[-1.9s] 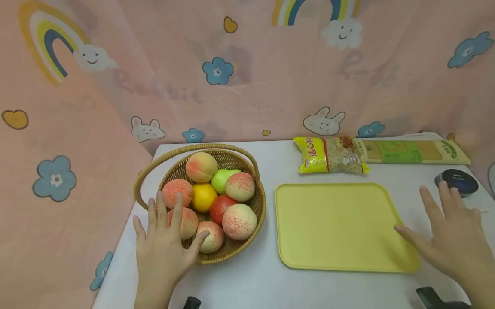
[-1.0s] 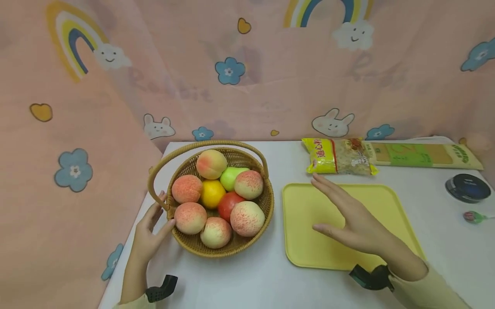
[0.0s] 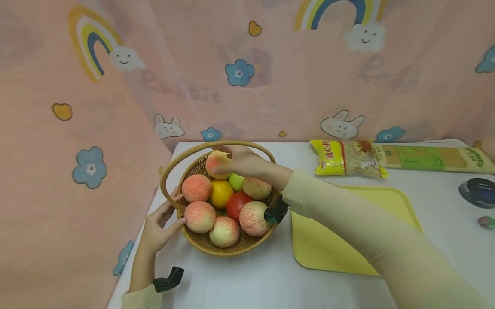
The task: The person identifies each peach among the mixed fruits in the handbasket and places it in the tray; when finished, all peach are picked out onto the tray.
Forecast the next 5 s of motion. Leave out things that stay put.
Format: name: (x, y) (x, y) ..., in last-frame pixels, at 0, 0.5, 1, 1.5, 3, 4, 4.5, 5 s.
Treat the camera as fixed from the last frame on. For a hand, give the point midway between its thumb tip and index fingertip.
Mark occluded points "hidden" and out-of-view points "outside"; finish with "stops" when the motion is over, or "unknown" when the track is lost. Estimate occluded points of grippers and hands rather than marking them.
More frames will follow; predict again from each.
yellowish peach with smooth blush: (219, 164) (218, 164) (218, 165) (216, 164) (312, 186) (312, 194) (308, 193) (308, 193)
right hand: (220, 157) (219, 158) (224, 161) (222, 163) (322, 184) (322, 191) (328, 183) (294, 186)

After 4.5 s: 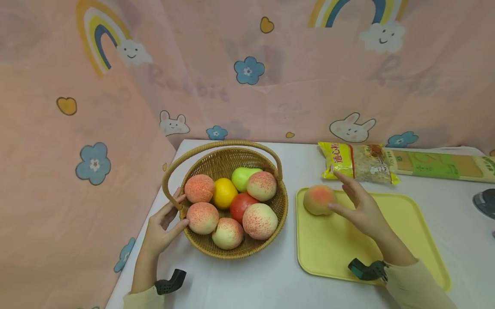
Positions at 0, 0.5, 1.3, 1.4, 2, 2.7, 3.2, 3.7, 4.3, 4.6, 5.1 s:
deep pink peach: (200, 189) (200, 189) (200, 189) (200, 189) (200, 189) (200, 189) (200, 184) (201, 179) (218, 197) (253, 208) (328, 204)
right hand: (336, 188) (302, 191) (212, 176) (208, 174) (205, 176) (206, 186) (206, 182) (207, 175) (227, 193) (264, 202) (340, 201)

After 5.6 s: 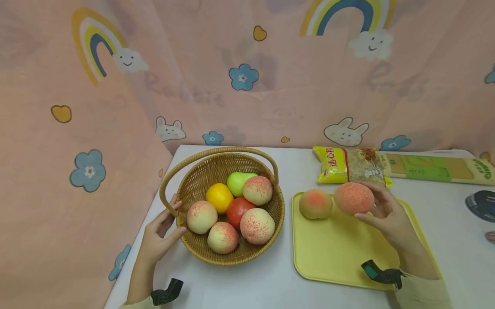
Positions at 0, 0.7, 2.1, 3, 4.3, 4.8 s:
deep pink peach: (354, 198) (356, 204) hidden (356, 209) stops
right hand: (363, 197) (363, 201) (329, 203) (235, 185) (207, 209) (206, 211)

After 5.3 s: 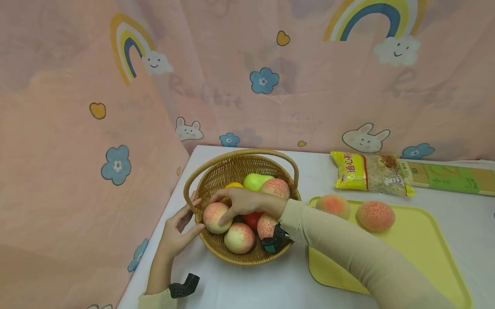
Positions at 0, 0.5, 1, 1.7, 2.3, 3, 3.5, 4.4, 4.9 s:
speckled pink and cream peach: (217, 218) (214, 204) (230, 203) (330, 202) (408, 208) (423, 218) (426, 224) stops
right hand: (221, 213) (222, 200) (238, 199) (341, 201) (419, 208) (433, 215) (430, 218) (452, 211) (382, 214)

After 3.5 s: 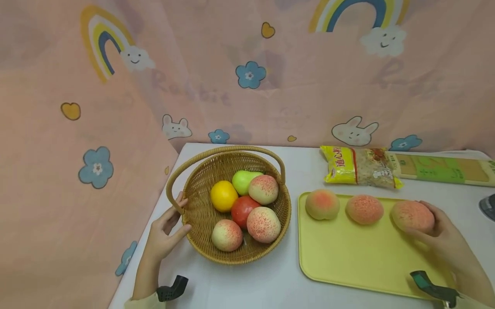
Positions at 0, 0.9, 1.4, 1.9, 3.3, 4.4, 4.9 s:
large red-speckled cream peach: (264, 225) (264, 225) (264, 225) (264, 225) (263, 225) (318, 220) (332, 241)
right hand: (417, 211) (438, 203) (368, 209) (284, 215) (263, 225) (328, 215) (340, 234)

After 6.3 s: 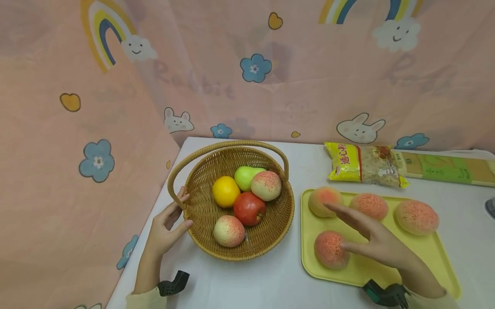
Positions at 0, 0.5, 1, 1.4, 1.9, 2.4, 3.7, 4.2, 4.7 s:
small cream and pink peach: (229, 231) (229, 231) (229, 231) (229, 231) (229, 231) (228, 232) (222, 222) (218, 214) (242, 209)
right hand: (340, 222) (291, 206) (239, 195) (221, 200) (230, 224) (233, 230) (225, 222) (223, 212) (249, 203)

